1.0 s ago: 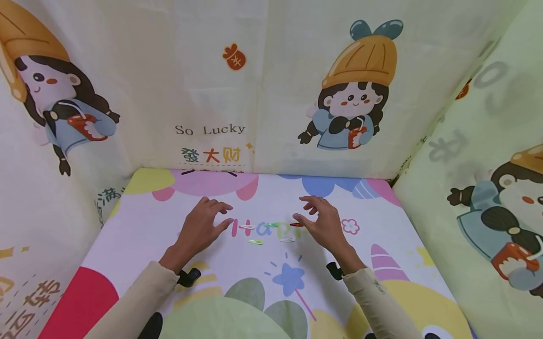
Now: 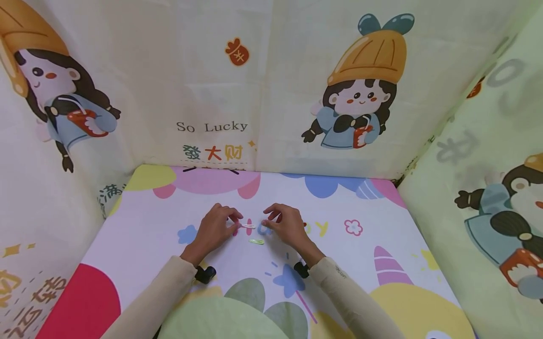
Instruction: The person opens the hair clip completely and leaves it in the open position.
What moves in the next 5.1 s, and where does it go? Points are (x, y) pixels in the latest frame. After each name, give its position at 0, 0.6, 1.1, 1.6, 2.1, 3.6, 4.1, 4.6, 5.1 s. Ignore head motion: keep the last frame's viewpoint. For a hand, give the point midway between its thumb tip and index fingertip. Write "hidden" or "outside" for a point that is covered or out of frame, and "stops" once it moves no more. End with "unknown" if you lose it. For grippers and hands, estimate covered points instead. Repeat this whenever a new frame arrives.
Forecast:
pale pink hair clip: (248, 226) (249, 225) (249, 225) (249, 227) (251, 221) (251, 214) stops
left hand: (239, 225) (242, 225) (244, 227) (243, 228) (245, 222) (243, 212) stops
right hand: (262, 219) (254, 225) (253, 228) (253, 227) (255, 222) (255, 213) stops

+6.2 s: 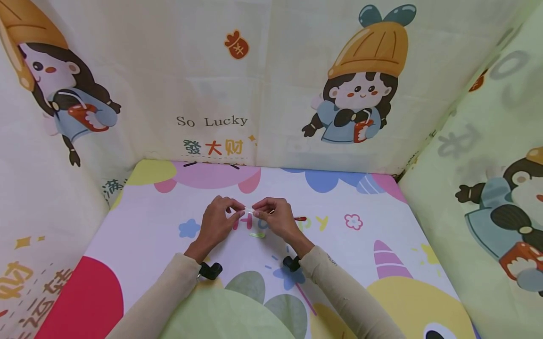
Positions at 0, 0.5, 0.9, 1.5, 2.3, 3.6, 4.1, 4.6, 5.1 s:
yellow-green hair clip: (257, 235) (257, 235) (257, 235) (257, 235) (257, 235) (257, 235) (255, 234) (255, 230) (253, 223)
left hand: (243, 212) (243, 214) (241, 217) (241, 221) (240, 222) (248, 230) (249, 233) (249, 231) (247, 224)
right hand: (252, 212) (250, 217) (250, 218) (249, 221) (248, 222) (261, 230) (258, 237) (260, 231) (256, 224)

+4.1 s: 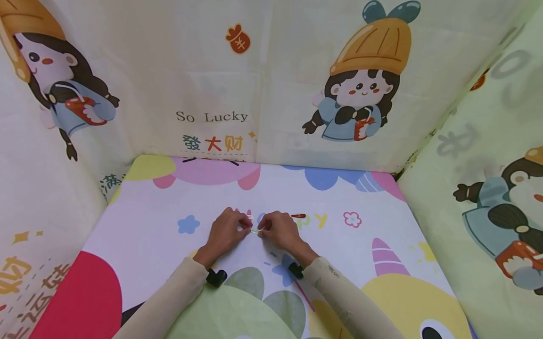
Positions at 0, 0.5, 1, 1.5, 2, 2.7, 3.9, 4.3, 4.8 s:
yellow-green hair clip: (255, 231) (255, 227) (253, 220) (253, 218) (253, 216) (254, 216) (255, 218) (255, 224) (256, 229)
left hand: (249, 230) (249, 228) (247, 221) (247, 218) (248, 215) (247, 213) (249, 219) (249, 225) (249, 231)
right hand: (258, 234) (259, 228) (256, 221) (256, 217) (256, 216) (258, 216) (256, 220) (257, 226) (257, 232)

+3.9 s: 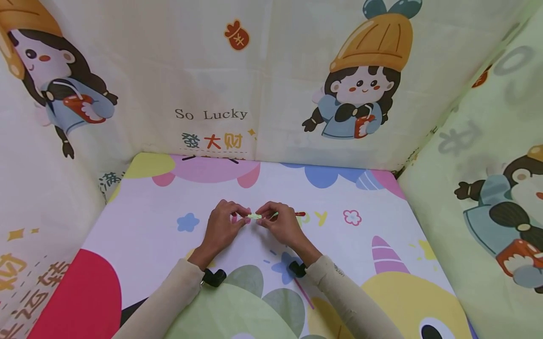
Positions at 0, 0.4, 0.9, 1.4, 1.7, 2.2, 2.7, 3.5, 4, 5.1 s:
yellow-green hair clip: (255, 217) (254, 222) (256, 227) stops
left hand: (248, 217) (249, 223) (248, 229) (249, 231) (249, 231) (249, 230) (255, 222) (267, 214) stops
right hand: (255, 219) (256, 224) (257, 230) (258, 233) (258, 233) (259, 232) (267, 222) (281, 213) stops

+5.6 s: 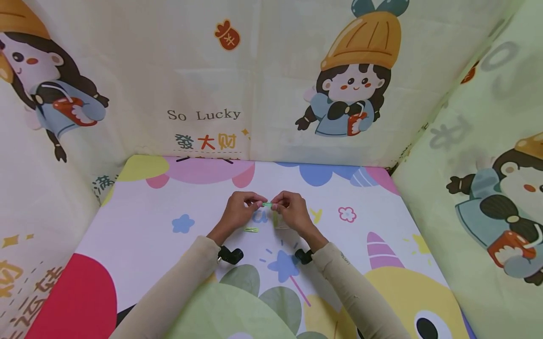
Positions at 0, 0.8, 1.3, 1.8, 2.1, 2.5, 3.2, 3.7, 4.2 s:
left hand: (263, 203) (261, 202) (261, 201) (261, 204) (261, 205) (262, 206) (260, 214) stops
right hand: (271, 206) (271, 205) (270, 204) (270, 203) (269, 205) (269, 206) (269, 214) stops

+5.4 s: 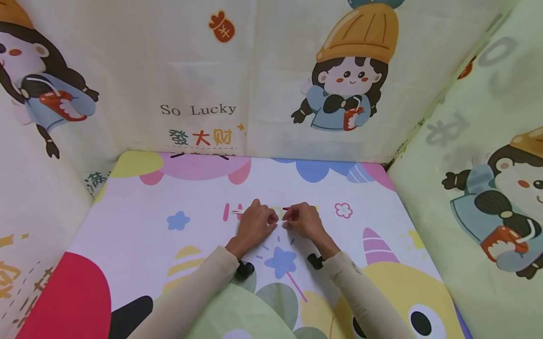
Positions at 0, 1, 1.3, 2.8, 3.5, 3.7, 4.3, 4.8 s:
left hand: (275, 224) (276, 214) (276, 213) (276, 225) (274, 227) (275, 227) (282, 214) (285, 208)
right hand: (284, 224) (284, 216) (283, 216) (282, 224) (280, 229) (282, 227) (297, 212) (295, 210)

